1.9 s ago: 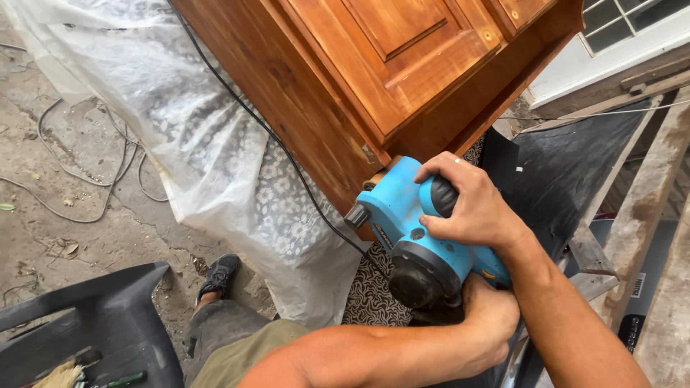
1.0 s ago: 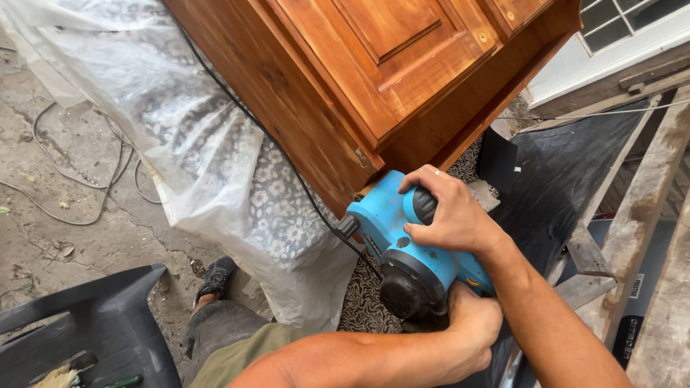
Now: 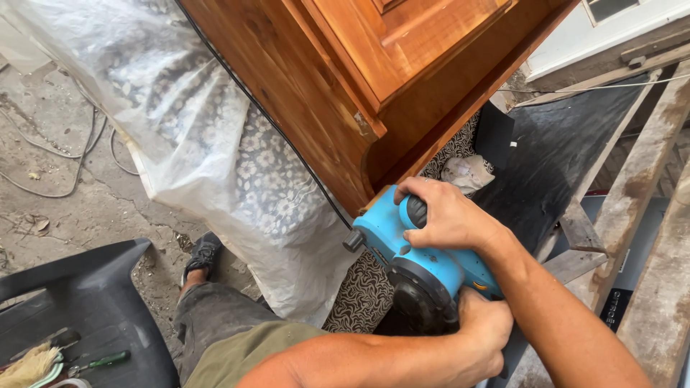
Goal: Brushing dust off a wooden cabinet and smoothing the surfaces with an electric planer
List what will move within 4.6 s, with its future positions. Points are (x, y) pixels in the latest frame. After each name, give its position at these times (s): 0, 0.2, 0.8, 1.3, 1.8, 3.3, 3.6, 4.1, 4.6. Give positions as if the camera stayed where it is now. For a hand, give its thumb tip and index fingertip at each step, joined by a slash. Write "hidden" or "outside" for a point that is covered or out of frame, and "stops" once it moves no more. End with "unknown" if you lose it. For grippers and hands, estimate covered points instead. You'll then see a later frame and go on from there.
blue electric planer: (418, 261) (427, 265) (416, 254) (414, 225) (430, 234) (453, 194) (456, 200) (447, 245) (412, 239)
left hand: (522, 295)/(495, 289) (533, 297)/(511, 295) (527, 291)/(502, 283) (526, 277)/(496, 268) (554, 296)/(509, 269) (604, 252)/(525, 237) (607, 257)/(534, 242) (577, 323)/(517, 289) (523, 298)/(484, 280)
right hand: (411, 239)/(397, 202) (418, 240)/(400, 205) (405, 230)/(390, 194) (414, 197)/(408, 158) (429, 203)/(424, 161) (449, 151)/(438, 107) (449, 158)/(438, 112) (443, 208)/(438, 166) (409, 211)/(402, 173)

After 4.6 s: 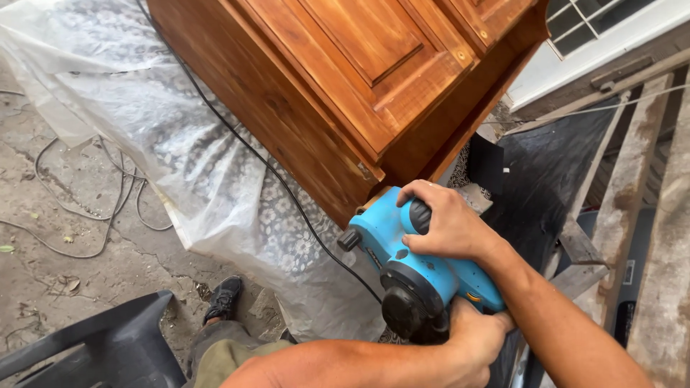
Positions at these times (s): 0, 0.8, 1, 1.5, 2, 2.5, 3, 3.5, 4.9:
blue electric planer: (416, 262) (416, 274) (420, 285) (437, 329) (457, 284) (433, 248) (426, 239) (430, 223) (427, 226)
left hand: (520, 306)/(486, 294) (511, 311)/(488, 304) (510, 332)/(487, 323) outside/(488, 383) (518, 354)/(485, 336) (499, 301)/(473, 286) (504, 277)/(467, 268) (503, 264)/(470, 258) (509, 246)/(475, 248)
right hand: (409, 237)/(400, 205) (410, 251)/(397, 222) (412, 262)/(402, 232) (431, 295)/(430, 269) (456, 253)/(463, 230) (427, 219)/(429, 195) (414, 214)/(414, 189) (423, 196)/(423, 174) (407, 203)/(401, 183)

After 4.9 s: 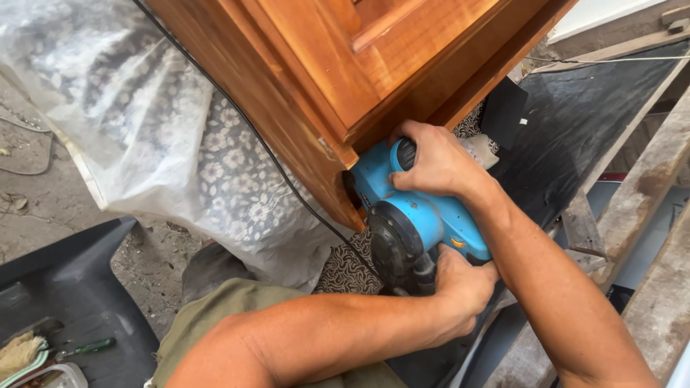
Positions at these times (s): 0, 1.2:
blue electric planer: (415, 211) (500, 121)
left hand: (511, 256)/(468, 242) (574, 162)/(522, 171)
right hand: (395, 180)/(392, 149) (496, 88)/(503, 67)

